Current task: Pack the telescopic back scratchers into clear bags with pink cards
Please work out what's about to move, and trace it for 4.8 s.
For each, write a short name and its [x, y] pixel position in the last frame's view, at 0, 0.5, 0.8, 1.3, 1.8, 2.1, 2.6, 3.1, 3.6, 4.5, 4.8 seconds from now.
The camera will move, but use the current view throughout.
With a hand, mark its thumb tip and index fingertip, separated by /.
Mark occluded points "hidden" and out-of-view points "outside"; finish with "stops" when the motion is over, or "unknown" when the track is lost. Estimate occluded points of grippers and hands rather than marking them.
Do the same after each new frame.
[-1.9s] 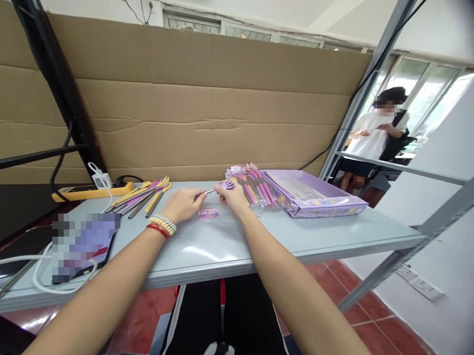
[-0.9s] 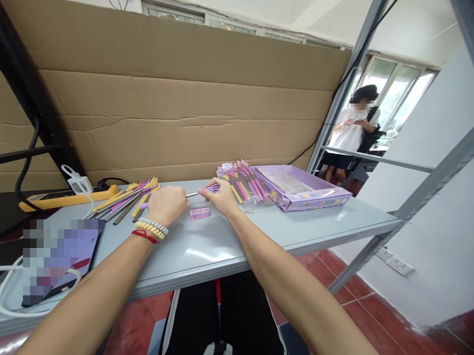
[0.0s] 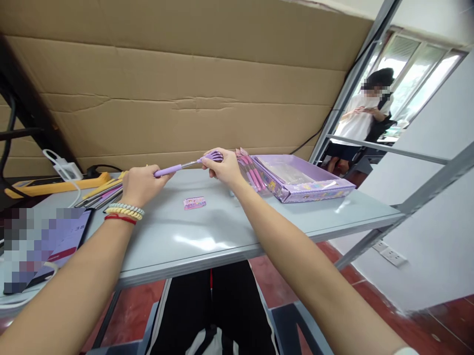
purple telescopic back scratcher: [185, 166] [200, 174] [190, 183] [189, 185] [189, 184] [188, 183] [183, 180] [186, 183] [188, 183] [196, 184] [199, 186]
left hand: [172, 173]/[161, 181] [180, 185]/[177, 191] [169, 188]/[165, 189] [168, 190]/[165, 192] [170, 189]/[166, 191] [168, 187]/[163, 188] [164, 186]/[159, 186] [166, 188]/[161, 186] [178, 187]/[168, 189] [184, 188]/[184, 186] [186, 190]/[188, 188]
right hand: [201, 159]/[205, 160] [210, 165]/[212, 167] [203, 178]/[208, 184] [202, 179]/[208, 186] [202, 180]/[207, 185] [201, 183]/[203, 184] [197, 181]/[200, 182] [199, 184]/[202, 184] [199, 184]/[204, 185] [212, 176]/[216, 182] [214, 173]/[221, 180]

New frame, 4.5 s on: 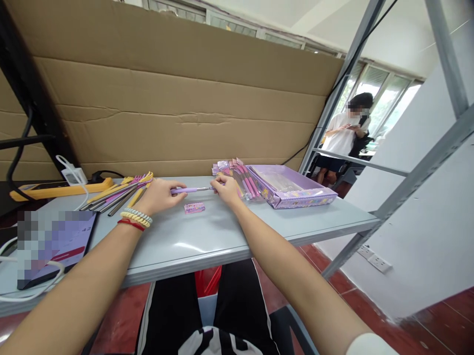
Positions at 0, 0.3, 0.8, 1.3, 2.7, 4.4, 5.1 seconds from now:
purple telescopic back scratcher: [197, 189] [199, 191] [202, 189] [197, 189] [237, 179] [223, 187] [195, 175]
bunch of yellow, pink and gray back scratchers: [130, 195] [130, 195] [130, 195] [130, 195] [130, 195] [146, 190] [140, 197]
left hand: [186, 193]/[185, 191] [188, 194]/[189, 193] [191, 193]/[190, 196] [187, 191]/[186, 191] [161, 185]/[166, 190] [157, 199]/[151, 195] [200, 192]/[199, 188]
right hand: [211, 182]/[215, 187] [213, 179]/[220, 186] [214, 184]/[219, 183] [208, 185]/[217, 184] [241, 157]/[235, 173] [215, 170]/[214, 182] unknown

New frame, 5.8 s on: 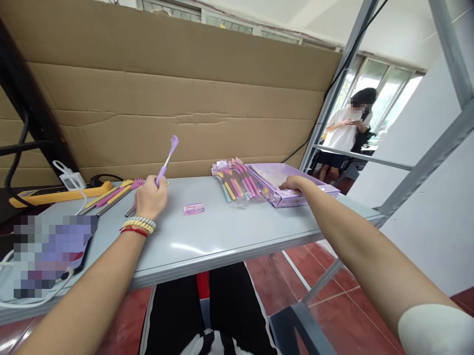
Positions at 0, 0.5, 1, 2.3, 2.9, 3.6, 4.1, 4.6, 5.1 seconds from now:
purple telescopic back scratcher: [165, 165] [165, 167] [176, 172] [235, 185] [237, 190] [194, 197] [182, 192] [187, 191] [192, 194]
clear plastic bag: hidden [277, 166] [223, 185] [220, 205] [220, 205] [220, 205] [221, 206] [223, 163] [222, 169]
left hand: [163, 177]/[162, 182] [161, 179]/[161, 183] [168, 182]/[169, 186] [145, 200]/[149, 198] [149, 199]/[147, 194] [198, 205]/[196, 203] [191, 188]/[185, 194] [200, 171]/[200, 180] [202, 186]/[197, 196]

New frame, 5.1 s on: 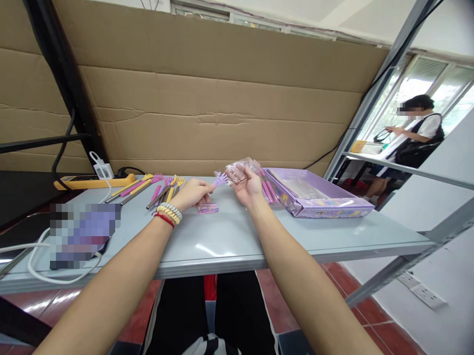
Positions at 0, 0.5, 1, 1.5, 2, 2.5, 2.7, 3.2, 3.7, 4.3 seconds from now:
purple telescopic back scratcher: [207, 193] [208, 194] [211, 188] [225, 181] [232, 173] [239, 166] [232, 167] [231, 172] [223, 170] [208, 173]
clear plastic bag: [243, 170] [232, 172] [235, 172] [248, 172] [250, 167] [248, 163] [239, 164] [237, 171] [223, 166] [204, 167]
left hand: [218, 186]/[211, 196] [222, 186]/[213, 189] [220, 182]/[208, 187] [215, 194]/[206, 198] [215, 188]/[210, 177] [218, 187]/[206, 190] [220, 192]/[205, 194] [220, 190]/[222, 185] [220, 196]/[220, 190] [214, 177]/[210, 181]
right hand: [242, 167]/[238, 167] [224, 172]/[224, 175] [226, 172]/[230, 172] [238, 167]/[244, 166] [226, 172]/[231, 170] [222, 177]/[225, 176] [217, 181]/[219, 181] [218, 189]/[217, 186] [215, 178]/[217, 189] [208, 188]/[209, 196]

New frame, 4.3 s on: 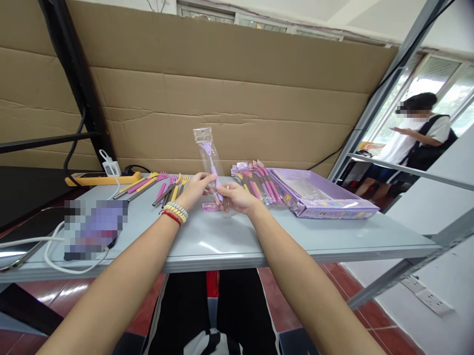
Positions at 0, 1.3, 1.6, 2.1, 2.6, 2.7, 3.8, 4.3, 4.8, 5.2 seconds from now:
purple telescopic back scratcher: [213, 172] [205, 155] [175, 156] [208, 162] [213, 167] [213, 168] [223, 177] [229, 183] [220, 176] [216, 175]
clear plastic bag: [211, 166] [203, 149] [173, 152] [211, 157] [216, 163] [216, 164] [229, 173] [235, 181] [228, 177] [224, 174]
pink card: [212, 207] [212, 207] [212, 207] [212, 207] [213, 203] [212, 204] [254, 167] [265, 162] [272, 163] [266, 165]
left hand: [218, 176]/[214, 179] [217, 179]/[215, 167] [188, 172]/[185, 173] [208, 180]/[205, 184] [213, 184]/[207, 190] [213, 184]/[207, 190] [210, 191]/[209, 197] [215, 195]/[215, 199] [206, 182]/[203, 183] [202, 179]/[200, 180]
right hand: [213, 187]/[213, 194] [219, 178]/[225, 182] [221, 182]/[226, 190] [232, 190]/[233, 184] [212, 209]/[211, 199] [211, 209]/[210, 198] [249, 172]/[250, 174] [265, 167]/[266, 170] [271, 165]/[276, 165] [266, 167]/[271, 166]

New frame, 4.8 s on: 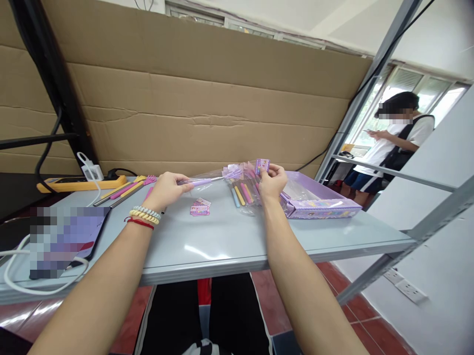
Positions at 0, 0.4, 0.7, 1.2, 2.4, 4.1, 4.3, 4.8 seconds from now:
clear plastic bag: [218, 179] [214, 177] [214, 177] [214, 178] [210, 184] stops
pink card: [262, 166] [257, 167] [254, 169] [249, 171] [231, 203] [250, 176] [248, 177] [240, 175]
right hand: [262, 167]/[266, 167] [257, 169]/[262, 168] [255, 173]/[259, 168] [247, 176]/[256, 172] [230, 209]/[228, 203] [246, 177]/[248, 175] [245, 181]/[250, 177] [240, 177]/[241, 176]

